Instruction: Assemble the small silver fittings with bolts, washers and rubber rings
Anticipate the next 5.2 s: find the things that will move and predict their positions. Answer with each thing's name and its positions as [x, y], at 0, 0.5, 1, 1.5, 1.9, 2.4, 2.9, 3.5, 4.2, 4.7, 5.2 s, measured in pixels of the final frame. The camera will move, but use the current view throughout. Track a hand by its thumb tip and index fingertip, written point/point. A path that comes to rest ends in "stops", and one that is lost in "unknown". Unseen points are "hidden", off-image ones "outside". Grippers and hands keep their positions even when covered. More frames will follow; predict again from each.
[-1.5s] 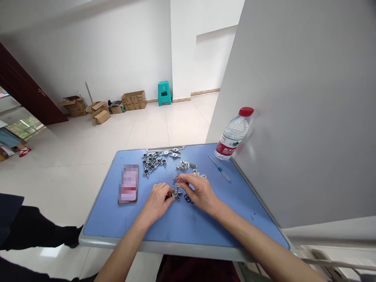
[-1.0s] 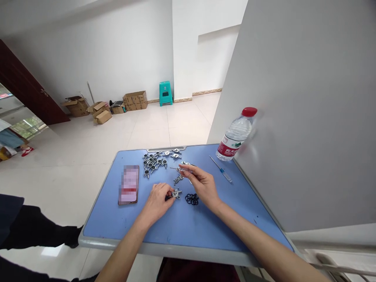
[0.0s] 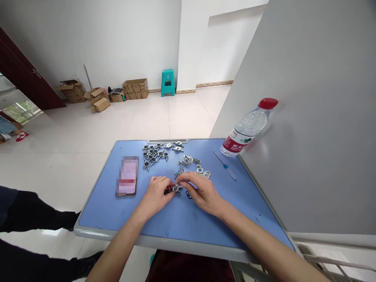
right hand: [183, 182]/[177, 184] [177, 190]/[162, 187] [174, 183]/[171, 185] [179, 184]/[168, 183] [178, 182]/[171, 182] [180, 185]/[169, 179] [177, 182]/[171, 183] [179, 185]/[167, 180] [178, 186]/[168, 180] [179, 183]/[170, 179] [191, 174]/[186, 169]

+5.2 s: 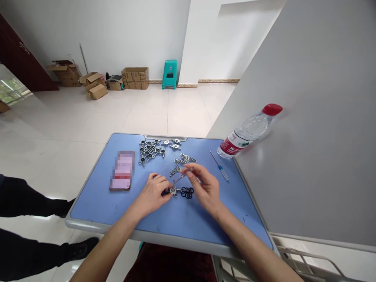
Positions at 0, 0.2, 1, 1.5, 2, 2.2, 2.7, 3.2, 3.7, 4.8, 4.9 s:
small thin screwdriver: [179, 179] [184, 179] [177, 184] [177, 184] [178, 184] [179, 184] [190, 176] [194, 173] [194, 175] hidden hidden
silver fitting with side tubes: [173, 191] [173, 191] [173, 190] [174, 190] [173, 191] [172, 190] [162, 166] [175, 148] stops
left hand: [170, 190]/[171, 193] [170, 190]/[172, 192] [170, 191]/[171, 192] [169, 191]/[169, 193] [170, 191]/[169, 193] [169, 191]/[169, 193] [160, 169]/[160, 169] [172, 152]/[173, 151] [158, 151]/[167, 151] [165, 174]/[166, 176] [162, 165]/[163, 168]
right hand: [188, 175]/[183, 169] [190, 174]/[185, 170] [183, 181]/[176, 181] [179, 182]/[173, 182] [182, 182]/[177, 182] [185, 181]/[180, 178] [200, 169]/[198, 166] [202, 167]/[200, 164] [200, 168]/[197, 164] [211, 160]/[206, 157] [208, 159]/[204, 158]

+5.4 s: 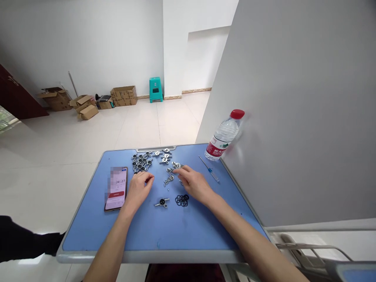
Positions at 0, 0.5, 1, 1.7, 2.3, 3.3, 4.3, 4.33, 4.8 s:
small silver insert: hidden hidden [174, 177] [164, 202] [164, 201] hidden hidden hidden hidden
black rubber ring: hidden hidden hidden hidden hidden hidden [186, 194] [186, 194] [184, 187]
left hand: [152, 178]/[154, 182] [153, 180]/[155, 184] [162, 207]/[160, 201] [160, 203]/[160, 203] stops
right hand: [183, 176]/[173, 174] [180, 178]/[174, 179] [178, 179]/[174, 180] [169, 199]/[168, 203] [170, 195]/[163, 196] [186, 180]/[183, 178] [190, 192]/[189, 196] [189, 191]/[189, 195] [189, 185]/[189, 191]

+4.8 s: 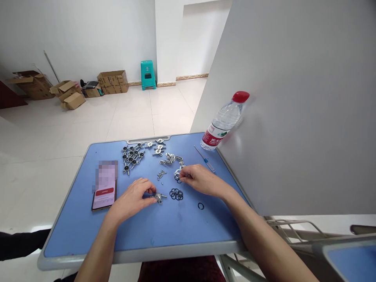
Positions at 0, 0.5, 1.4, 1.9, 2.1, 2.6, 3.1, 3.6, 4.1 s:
small thin screwdriver: hidden hidden hidden hidden hidden hidden [174, 186] [164, 193] [164, 193]
black rubber ring: [179, 180] [162, 184] hidden hidden hidden hidden hidden hidden hidden
right hand: [184, 178]/[184, 184] [166, 182]/[165, 186] [167, 191]/[164, 194] [170, 194]/[163, 199] [171, 192]/[167, 197] [169, 188]/[163, 191] [173, 171]/[170, 175] [166, 182]/[163, 184] [167, 182]/[162, 182]

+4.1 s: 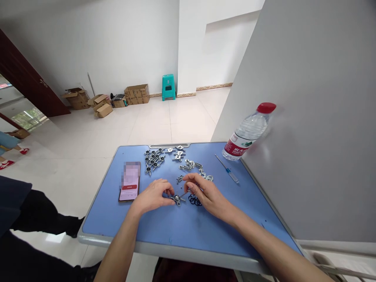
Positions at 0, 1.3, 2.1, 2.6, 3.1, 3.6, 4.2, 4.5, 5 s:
left hand: [173, 201]/[174, 198] [174, 192]/[173, 196] [170, 182]/[169, 189] [169, 182]/[168, 187] stops
right hand: [188, 183]/[183, 183] [189, 183]/[183, 181] [225, 214]/[226, 206] [200, 190]/[205, 191] [214, 187]/[212, 184] [214, 185]/[214, 184] [215, 183]/[211, 181] [214, 184]/[213, 183] [216, 180]/[216, 186]

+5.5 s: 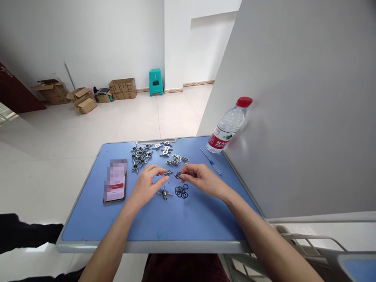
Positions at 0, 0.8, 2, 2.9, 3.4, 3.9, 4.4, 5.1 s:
flat silver washer: [179, 175] [163, 175] [163, 191] [164, 192] [164, 193] [165, 193] stops
left hand: [167, 176]/[168, 175] [160, 173]/[158, 180] [162, 199]/[161, 189] [162, 196]/[162, 193] [165, 195]/[163, 194] [169, 197]/[164, 194] [165, 195]/[162, 197] [164, 195]/[162, 199]
right hand: [182, 176]/[182, 181] [193, 170]/[195, 174] [173, 185]/[173, 191] [174, 190]/[172, 195] [171, 200]/[176, 198] [171, 197]/[176, 199] stops

